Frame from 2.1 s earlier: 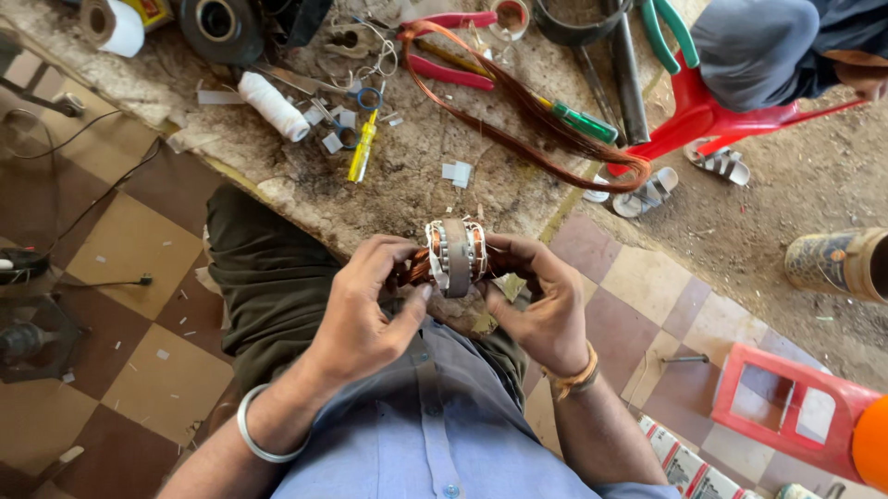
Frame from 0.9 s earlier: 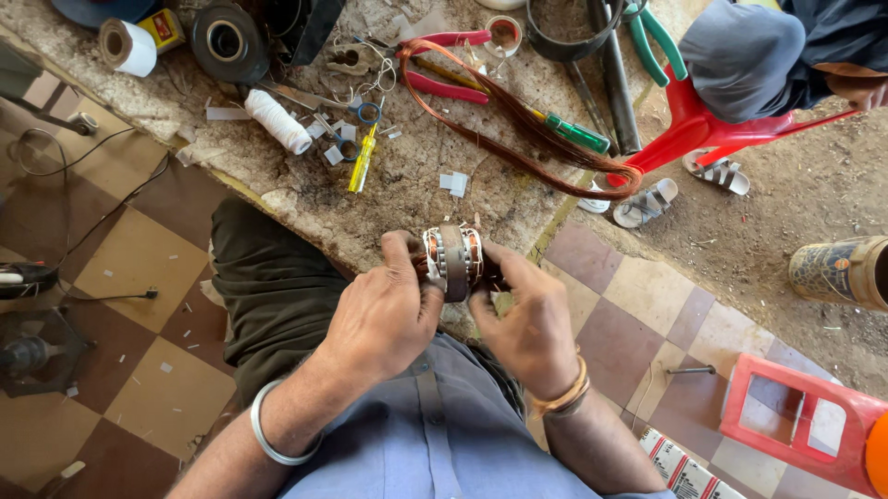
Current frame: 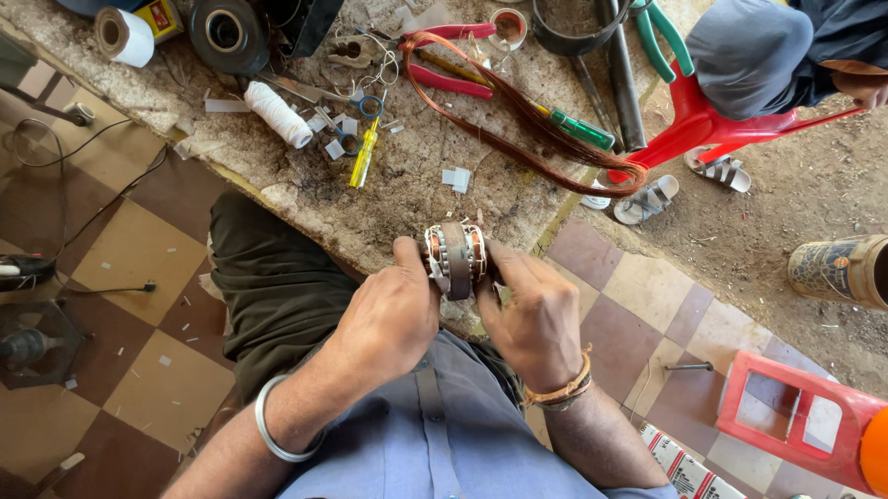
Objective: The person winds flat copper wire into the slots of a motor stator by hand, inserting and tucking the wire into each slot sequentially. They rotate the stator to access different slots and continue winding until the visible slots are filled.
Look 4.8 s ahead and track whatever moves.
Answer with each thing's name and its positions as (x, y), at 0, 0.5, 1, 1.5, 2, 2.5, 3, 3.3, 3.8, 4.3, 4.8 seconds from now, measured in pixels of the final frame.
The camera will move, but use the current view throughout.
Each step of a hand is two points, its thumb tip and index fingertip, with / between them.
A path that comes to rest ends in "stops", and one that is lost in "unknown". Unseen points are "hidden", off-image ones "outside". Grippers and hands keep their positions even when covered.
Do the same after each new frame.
left hand: (425, 281)/(409, 263) (438, 276)/(405, 256) (427, 273)/(413, 259) (429, 274)/(405, 258) (426, 274)/(414, 250) (428, 270)/(416, 255) (426, 296)/(430, 248) (431, 293)/(428, 254) (451, 297)/(429, 244) (448, 295)/(433, 241) (447, 291)/(426, 242)
right hand: (486, 284)/(487, 237) (492, 280)/(497, 249) (491, 276)/(480, 236) (490, 278)/(488, 248) (493, 267)/(492, 227) (486, 274)/(499, 271) (491, 289)/(491, 268) (497, 286)/(491, 266) (492, 291)/(489, 272) (500, 293)/(500, 267) (497, 294)/(501, 271)

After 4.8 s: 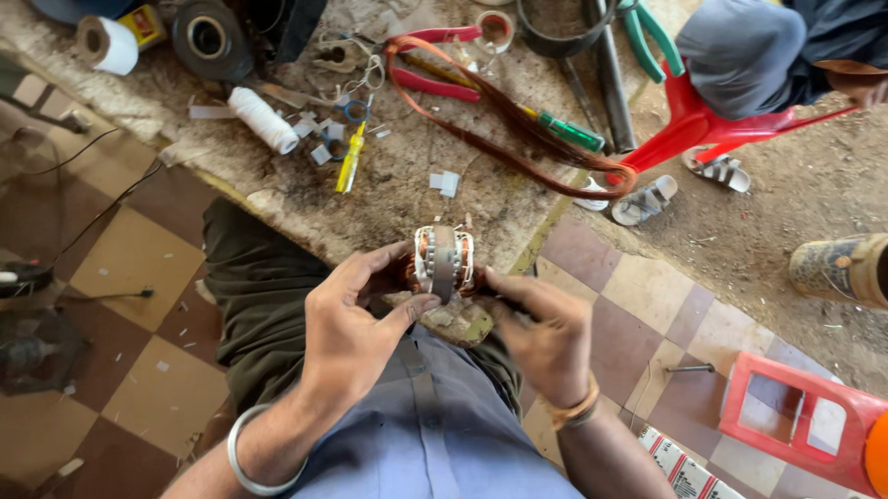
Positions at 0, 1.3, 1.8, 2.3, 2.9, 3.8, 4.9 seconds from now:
left hand: (432, 297)/(410, 248) (443, 331)/(413, 323) (468, 337)/(463, 321) (468, 333)/(467, 314) (457, 361)/(487, 344) (478, 413)/(486, 397) (453, 330)/(472, 320)
right hand: (484, 299)/(487, 276) (613, 278)/(563, 271) (487, 357)/(492, 322) (474, 340)/(483, 331) (509, 441)/(513, 431) (543, 417)/(544, 397) (475, 320)/(478, 311)

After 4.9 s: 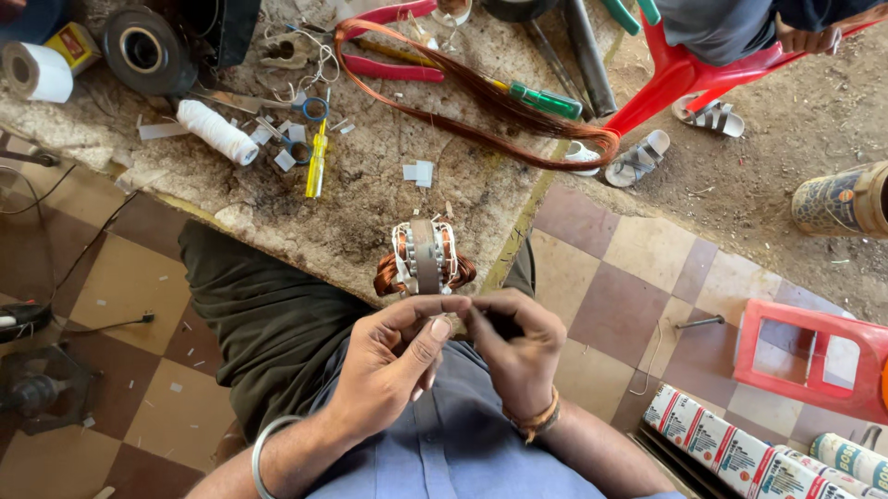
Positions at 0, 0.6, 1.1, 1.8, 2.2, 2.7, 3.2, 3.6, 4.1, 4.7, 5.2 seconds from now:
left hand: (444, 325)/(464, 312) (444, 319)/(460, 305) (445, 318)/(457, 306) (443, 316)/(451, 310) (441, 313)/(451, 301) (443, 313)/(454, 309) (444, 327)/(454, 293) (432, 328)/(446, 304) (439, 329)/(430, 319) (441, 306)/(422, 305) (447, 315)/(432, 308)
right hand: (468, 310)/(470, 300) (455, 317)/(459, 302) (460, 316)/(465, 301) (465, 311)/(473, 302) (456, 319)/(464, 311) (457, 306)/(457, 302) (467, 312)/(475, 300) (463, 313)/(470, 301) (446, 332)/(463, 303) (458, 300)/(464, 294) (491, 319)/(506, 307)

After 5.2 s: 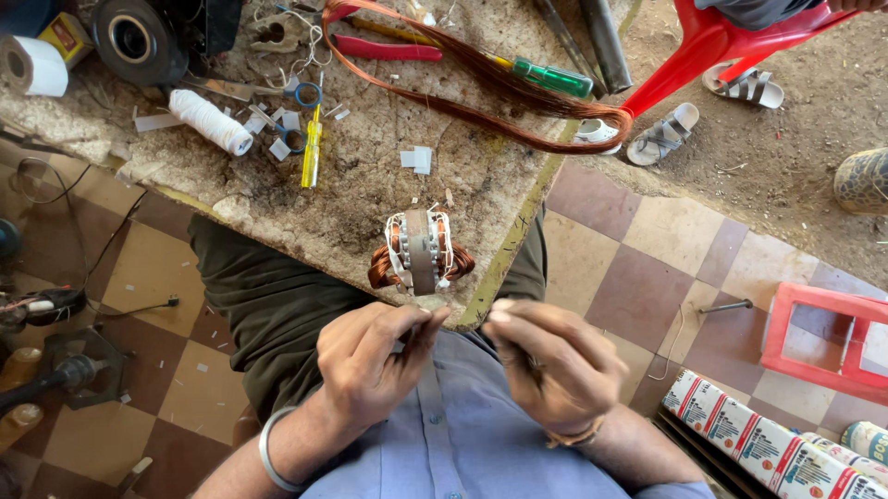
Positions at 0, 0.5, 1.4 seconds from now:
left hand: (442, 309)/(424, 303) (462, 283)/(470, 266) (446, 268)/(466, 265)
right hand: (486, 316)/(501, 303) (499, 295)/(502, 282) (472, 235)/(472, 217)

